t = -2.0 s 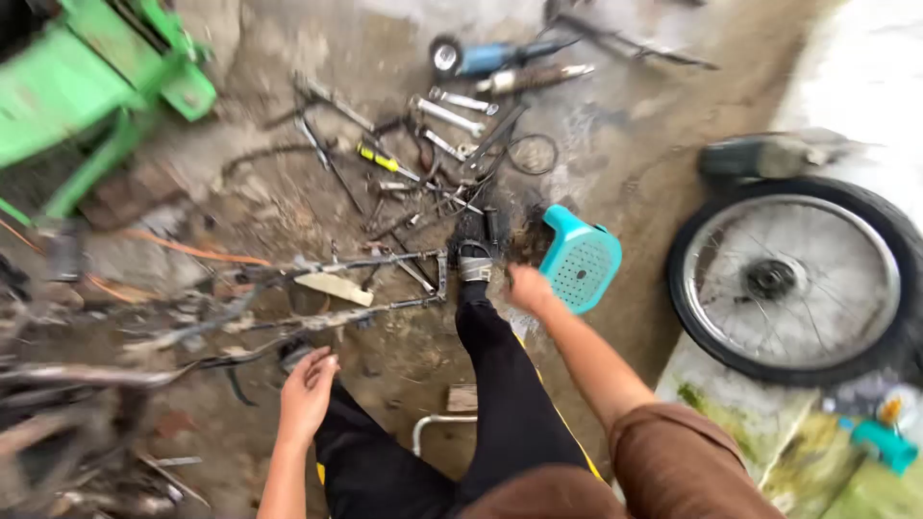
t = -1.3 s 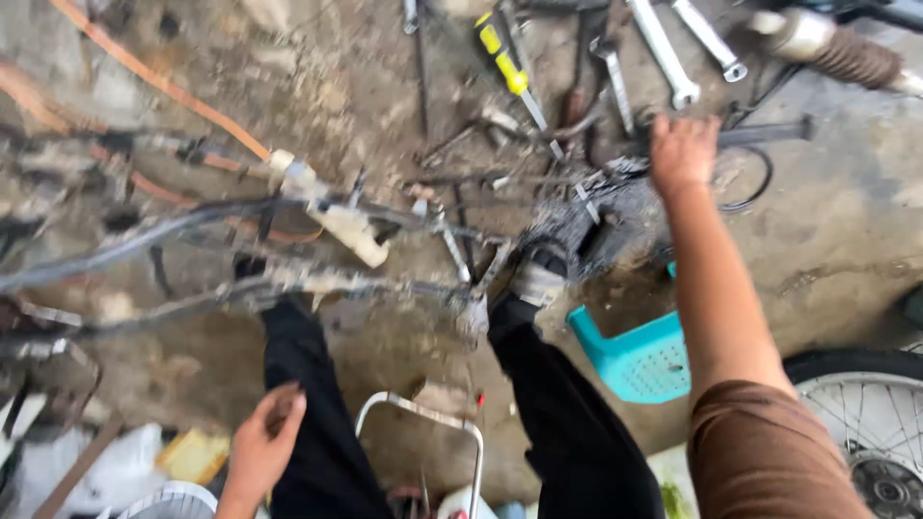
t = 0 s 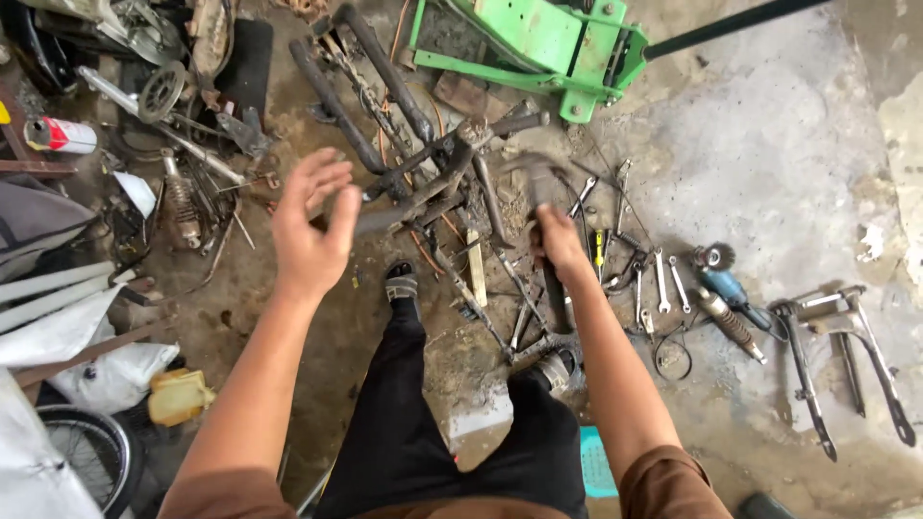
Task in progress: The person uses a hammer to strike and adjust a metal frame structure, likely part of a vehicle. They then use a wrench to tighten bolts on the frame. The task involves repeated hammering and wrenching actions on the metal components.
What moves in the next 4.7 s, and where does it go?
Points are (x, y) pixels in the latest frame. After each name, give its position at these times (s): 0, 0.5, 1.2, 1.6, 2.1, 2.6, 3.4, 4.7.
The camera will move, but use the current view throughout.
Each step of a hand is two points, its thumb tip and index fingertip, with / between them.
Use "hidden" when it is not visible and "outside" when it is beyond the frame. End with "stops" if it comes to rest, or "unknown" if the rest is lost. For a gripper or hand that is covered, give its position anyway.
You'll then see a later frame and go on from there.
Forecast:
claw hammer: (549, 238) (540, 217) (525, 232) (532, 228) (527, 239) (533, 233) (594, 70) (593, 205)
rusty motorcycle frame: (433, 195) (445, 176) (448, 182) (437, 191) (440, 189) (434, 179) (434, 175) (443, 191)
right hand: (543, 204)/(532, 217) (542, 201)/(529, 219) (516, 208)/(515, 231) (520, 213)/(518, 231) (512, 210)/(515, 237) (497, 230)/(519, 233) (558, 119)/(579, 87) (597, 181)/(582, 205)

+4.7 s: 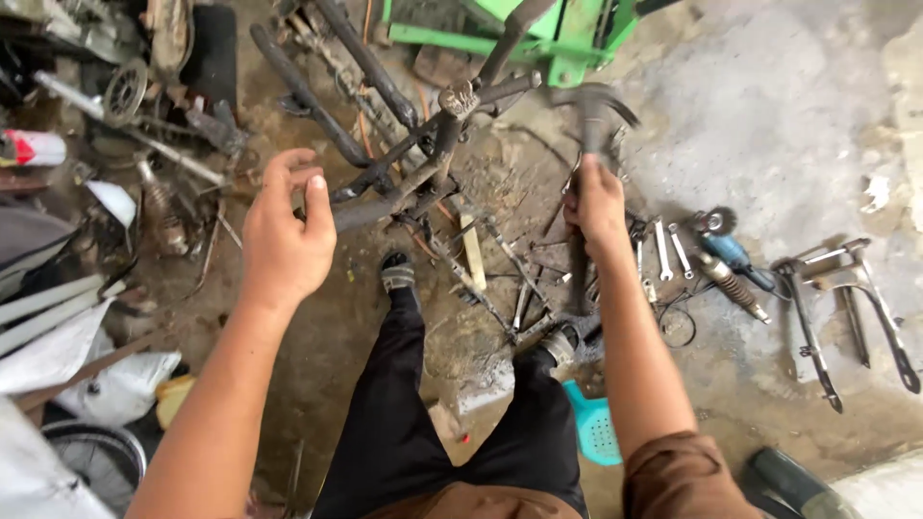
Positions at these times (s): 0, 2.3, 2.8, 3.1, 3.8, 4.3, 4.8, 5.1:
claw hammer: (587, 180) (571, 193) (621, 235) (582, 237) (565, 253) (595, 213) (603, 195) (607, 152)
T-handle socket wrench: (558, 206) (568, 204) (591, 226) (558, 230) (564, 241) (542, 224) stops
right hand: (590, 153)/(576, 180) (561, 187)/(565, 185) (596, 236)/(611, 235) (559, 246)/(578, 243) (542, 266)/(559, 263) (586, 201)/(582, 215) (612, 176)/(597, 185) (624, 121)/(609, 135)

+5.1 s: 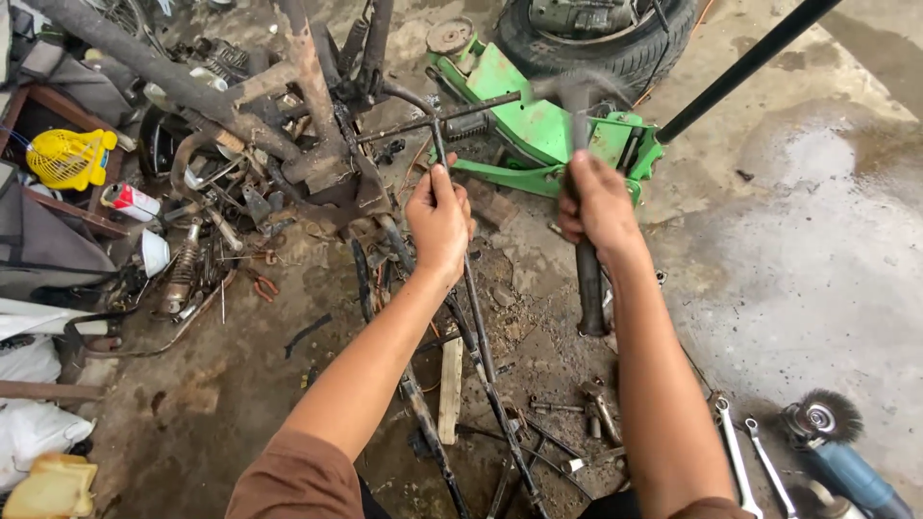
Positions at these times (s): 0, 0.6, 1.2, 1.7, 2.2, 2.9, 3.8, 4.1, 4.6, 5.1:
claw hammer: (583, 195) (572, 202) (546, 208) (571, 195) (566, 186) (590, 170) (590, 165) (613, 244) (577, 367) (548, 373)
T-handle socket wrench: (460, 238) (461, 228) (461, 243) (467, 237) (467, 236) (477, 226) (475, 231) (443, 272) (284, 431) (273, 450)
left hand: (436, 171)/(456, 160) (436, 170)/(454, 159) (441, 180)/(452, 168) (444, 178)/(456, 167) (443, 175)/(454, 164) (449, 159)/(457, 147) (456, 162)/(471, 154) (469, 227)/(490, 238) (293, 407)/(306, 402) unknown
right hand: (599, 145)/(584, 171) (573, 164)/(558, 192) (548, 168)/(536, 190) (567, 159)/(556, 184) (566, 142)/(554, 177) (594, 124)/(580, 158) (578, 114)/(575, 151) (612, 206)/(601, 234) (566, 326)/(568, 351) (542, 353)/(529, 361)

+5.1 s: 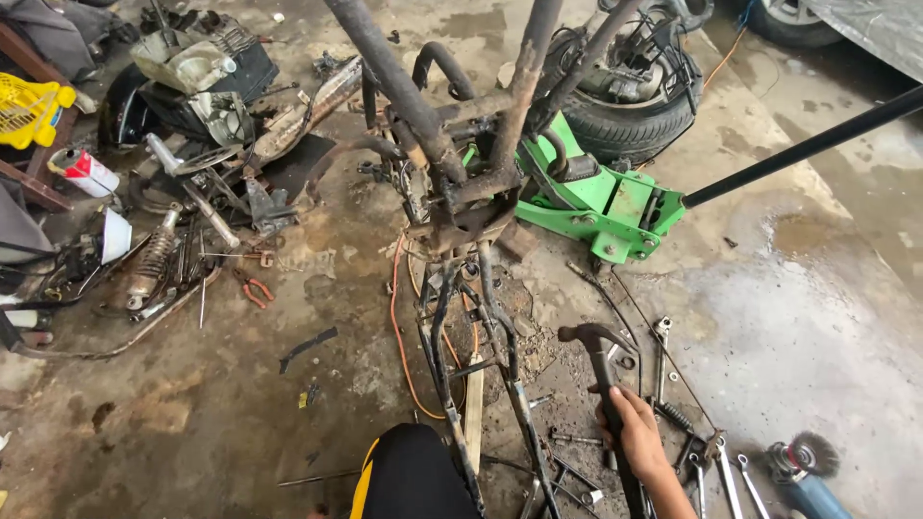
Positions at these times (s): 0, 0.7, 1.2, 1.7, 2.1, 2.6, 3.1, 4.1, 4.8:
claw hammer: (616, 411) (433, 280) (391, 262) (345, 298) (297, 196) (305, 231) (316, 241) (294, 199) (323, 314)
right hand: (612, 392)/(593, 398) (399, 271)/(438, 252) (382, 237)/(395, 243) (370, 289)/(384, 286) (381, 236)/(374, 237) (377, 235)/(360, 242) (376, 241)/(362, 257) outside/(542, 16) (538, 9)/(543, 33)

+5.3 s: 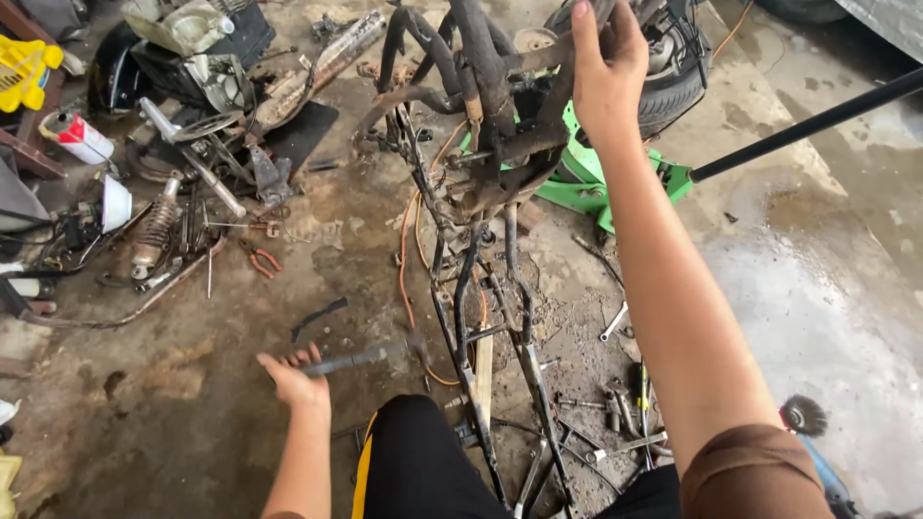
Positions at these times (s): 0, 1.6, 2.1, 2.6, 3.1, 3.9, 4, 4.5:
claw hammer: (350, 360) hidden (374, 392) (366, 383) (496, 394) (398, 278) (351, 256) (329, 207)
rusty motorcycle frame: (505, 176) (496, 176) (500, 170) (504, 165) (518, 142) (528, 114) (514, 120) (510, 124)
left hand: (259, 356)/(282, 355) (442, 168)/(443, 164) (363, 412)/(368, 389) (372, 393)/(364, 382) (490, 417)/(472, 400) outside outside outside
right hand: (583, 7)/(575, 8) (567, 24)/(584, 9) unknown

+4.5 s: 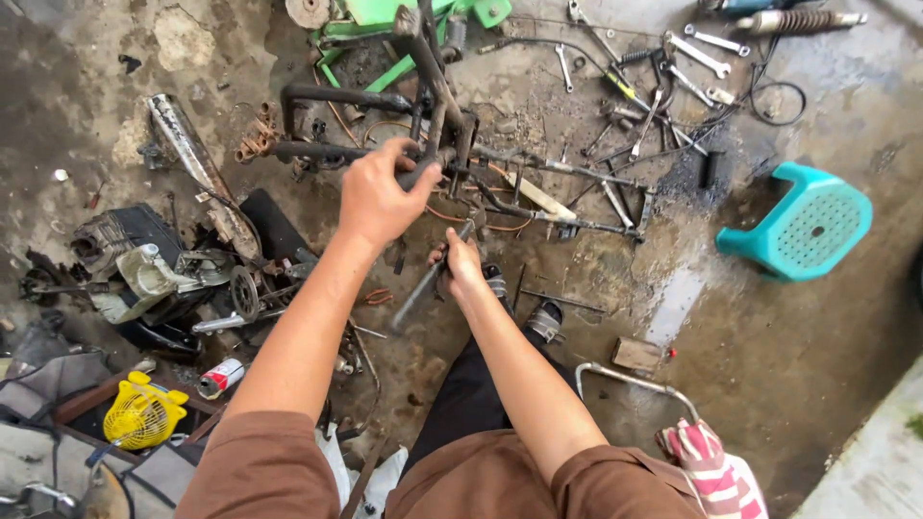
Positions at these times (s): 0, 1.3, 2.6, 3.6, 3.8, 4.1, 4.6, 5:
claw hammer: (433, 277) (440, 252) (444, 245) (443, 243) (443, 241) (447, 238) (517, 270) (516, 231)
left hand: (437, 170)/(417, 150) (435, 166)/(418, 148) (426, 167)/(410, 148) (423, 167)/(409, 150) (422, 169)/(408, 151) (421, 168)/(406, 150) (429, 170)/(412, 151) (421, 185)/(408, 163)
right hand: (447, 226)/(448, 232) (439, 215)/(439, 218) (436, 210)/(451, 216) (439, 215)/(443, 218) (438, 213)/(442, 217) (438, 214)/(443, 218) (508, 239)/(520, 240) (516, 193)/(512, 204)

